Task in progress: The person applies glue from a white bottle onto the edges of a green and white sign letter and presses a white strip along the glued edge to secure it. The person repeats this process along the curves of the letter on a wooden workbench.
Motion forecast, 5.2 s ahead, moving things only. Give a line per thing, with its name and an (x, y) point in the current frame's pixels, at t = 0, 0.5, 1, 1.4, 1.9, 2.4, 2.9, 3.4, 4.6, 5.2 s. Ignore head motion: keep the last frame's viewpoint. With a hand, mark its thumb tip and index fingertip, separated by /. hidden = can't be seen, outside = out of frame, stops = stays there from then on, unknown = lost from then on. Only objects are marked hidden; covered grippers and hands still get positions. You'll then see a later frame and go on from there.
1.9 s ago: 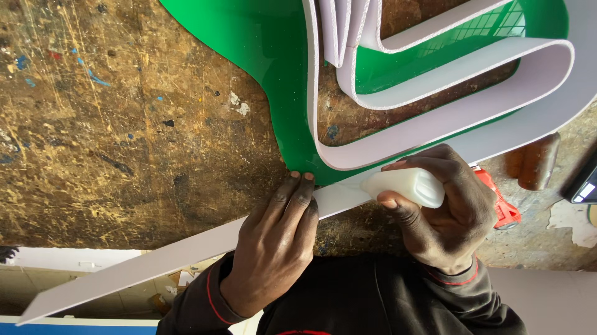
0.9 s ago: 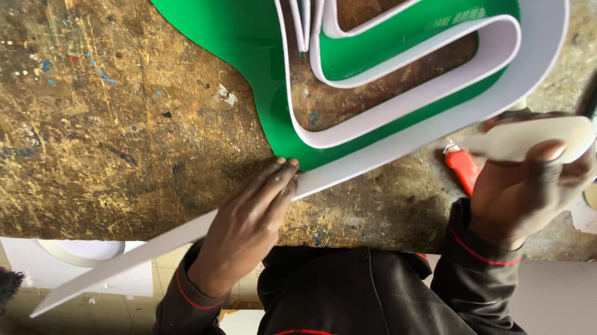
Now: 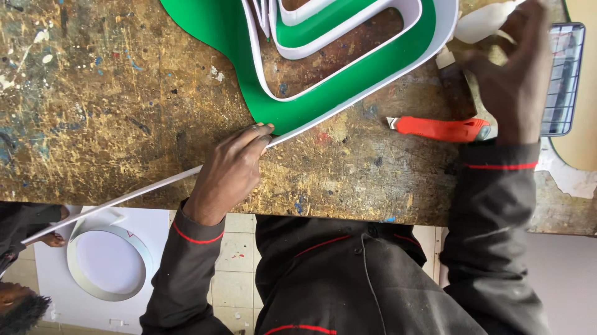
long white strip: (191, 172) (190, 174) (181, 139) (179, 138) (177, 103) (191, 91) (192, 98) stops
left hand: (250, 151)/(269, 140) (249, 157)/(272, 138) (235, 159)/(259, 134) (239, 147)/(258, 135) (250, 137)/(253, 136) (250, 131)/(257, 128) (249, 130)/(254, 128) (248, 127)/(251, 129) (250, 120)/(250, 127) (257, 122)/(258, 123)
right hand: (458, 54)/(504, 12) (299, 130)/(293, 128) (297, 129)/(289, 128) (310, 127)/(282, 129) (316, 132)/(279, 129) (322, 133)/(279, 131) (299, 126)/(282, 129) (301, 126)/(292, 121) (303, 118)/(292, 122) (298, 123)/(292, 121)

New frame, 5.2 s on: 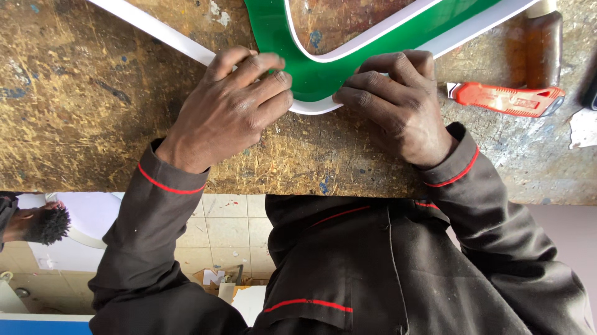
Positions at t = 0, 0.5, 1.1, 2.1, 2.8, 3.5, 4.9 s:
brown spray bottle: (544, 47) (544, 47) (564, 15) (425, 58) (574, 46) (574, 66) (574, 66)
green and white sign letter: (364, 33) (364, 33) outside outside outside outside outside
long white strip: (196, 51) (198, 46) (190, 39) (169, 30) (175, 34) (177, 52) (167, 38)
left hand: (281, 88)/(284, 90) (298, 90)/(284, 100) (292, 96)/(281, 99) (301, 101)/(288, 97) (294, 100)/(282, 100) (317, 110)/(303, 110) (268, 90)/(272, 97)
right hand: (348, 100)/(335, 92) (353, 99)/(337, 93) (532, 35)/(575, 2) (371, 77)/(439, 60) (561, 35)/(573, 44) outside (354, 103)/(329, 109)

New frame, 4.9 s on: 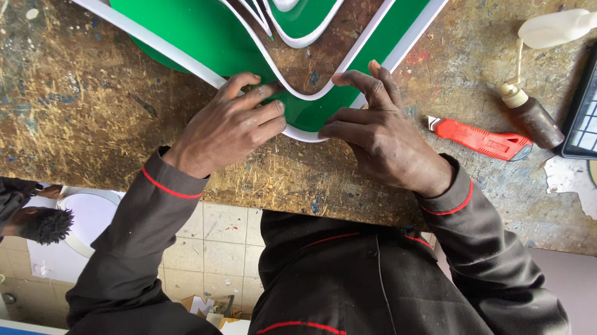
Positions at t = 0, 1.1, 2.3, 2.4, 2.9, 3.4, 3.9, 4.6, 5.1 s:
white glue bottle: (554, 29) (554, 29) (554, 29) (554, 29) (561, 23) (447, 79) (504, 122) (409, 107) (410, 102)
green and white sign letter: (294, 42) (294, 52) (288, 44) (292, 43) (290, 31) (307, 47) (326, 54) (324, 58) (322, 58)
long white strip: (196, 68) (211, 64) (199, 59) (201, 60) (193, 50) (211, 71) (232, 79) stops
left hand: (272, 115)/(274, 122) (283, 108)/(276, 117) (273, 107)/(275, 118) (274, 109)/(278, 116) (262, 106)/(277, 119) (312, 133)/(314, 131) (334, 132)/(336, 134) stops
right hand: (341, 131)/(319, 133) (346, 126)/(319, 133) (375, 130)/(368, 115) (401, 125)/(400, 109) (544, 36)/(587, 8) (437, 85)/(468, 35) (482, 135)/(524, 112) (388, 116)/(408, 93) (389, 112)/(407, 93)

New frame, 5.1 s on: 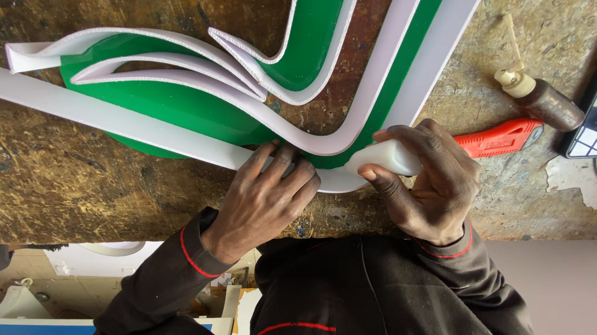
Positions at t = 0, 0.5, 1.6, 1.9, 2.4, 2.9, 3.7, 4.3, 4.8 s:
white glue bottle: (384, 159) (396, 152) (529, 122) (586, 57) (545, 31) (556, 24) stops
green and white sign letter: (280, 88) (281, 88) (273, 89) (276, 89) (279, 99) (277, 98) (271, 107) (269, 118) (268, 116)
long white strip: (177, 140) (182, 140) (180, 141) (178, 143) (175, 153) (171, 154) (167, 146) (187, 137) (198, 125)
left hand: (309, 176)/(308, 174) (306, 173)/(306, 174) (304, 166)/(304, 177) (301, 168)/(304, 175) (297, 176)/(304, 181) (299, 177)/(308, 178) (272, 162)/(301, 151) (253, 160)/(270, 155) (266, 154)/(280, 167)
right hand: (361, 168)/(382, 138) (369, 159)/(388, 131) (500, 140)/(561, 108) (551, 69)/outside (543, 37)/(569, 34) (414, 189)/(407, 193) (337, 190)/(344, 193) (347, 186)/(329, 190) (349, 183)/(328, 188)

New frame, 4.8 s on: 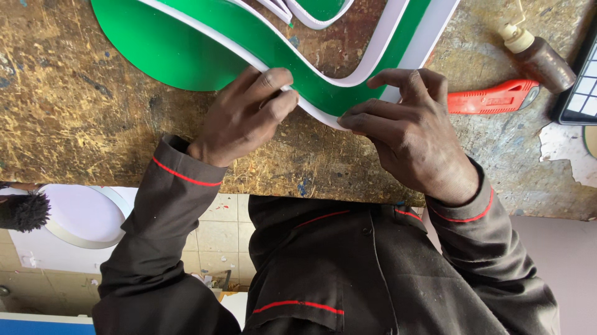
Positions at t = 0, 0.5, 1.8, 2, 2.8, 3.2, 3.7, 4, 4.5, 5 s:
white glue bottle: outside outside outside outside outside outside outside outside outside (390, 87)
brown spray bottle: (541, 61) (541, 61) (541, 61) (541, 61) (559, 47) (480, 97) (540, 71) (521, 68) stops
green and white sign letter: (289, 39) (291, 37) (300, 27) (301, 26) (305, 4) (314, 9) (306, 14) (307, 20) stops
long white strip: (219, 38) (222, 40) (228, 44) (230, 44) (240, 42) (239, 39) (232, 41) (233, 41) (222, 32) (215, 38)
left hand: (279, 93)/(295, 97) (297, 98)/(293, 103) (299, 110)/(309, 111) (298, 108)/(312, 110) (308, 112)/(321, 107) (320, 117)/(318, 113) (300, 119)/(315, 112) (305, 116)/(315, 111) (303, 106)/(320, 103) (304, 106)/(315, 105)
right hand: (363, 115)/(341, 121) (362, 116)/(341, 123) (368, 118)/(345, 124) (357, 122)/(349, 126) (546, 59)/(570, 30) (438, 123)/(462, 90) (509, 60)/(523, 73) outside/(588, 34) outside (391, 110)/(399, 72)

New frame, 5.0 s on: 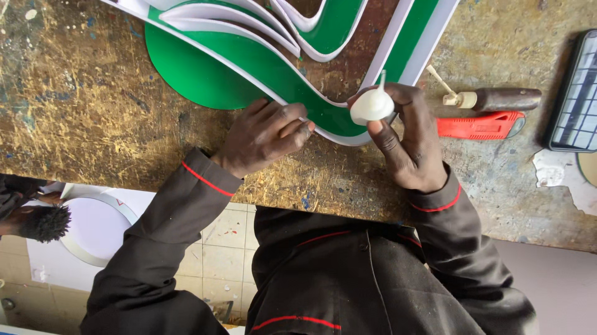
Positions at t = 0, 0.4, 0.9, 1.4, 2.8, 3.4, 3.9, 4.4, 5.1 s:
white glue bottle: (372, 106) (374, 105) (396, 106) (388, 100) (359, 101) (375, 102) (383, 104) (389, 109) (484, 84)
long white strip: (233, 67) (227, 67) (214, 57) (219, 58) (220, 65) (225, 67) (224, 69) (221, 67) (214, 60)
left hand: (305, 126)/(313, 124) (304, 116)/(299, 120) (306, 117)/(297, 129) (305, 120)/(298, 128) (303, 126)/(296, 127) (301, 126)/(296, 124) (301, 129)/(297, 127) (299, 127)/(298, 124) (299, 111)/(289, 129)
right hand: (372, 124)/(380, 94) (374, 124)/(377, 92) (389, 125)/(406, 97) (376, 113)/(392, 90) (355, 108)/(356, 94) (365, 109)/(374, 97) (370, 112)/(381, 101) (381, 116)/(391, 105) (468, 100)/(492, 69)

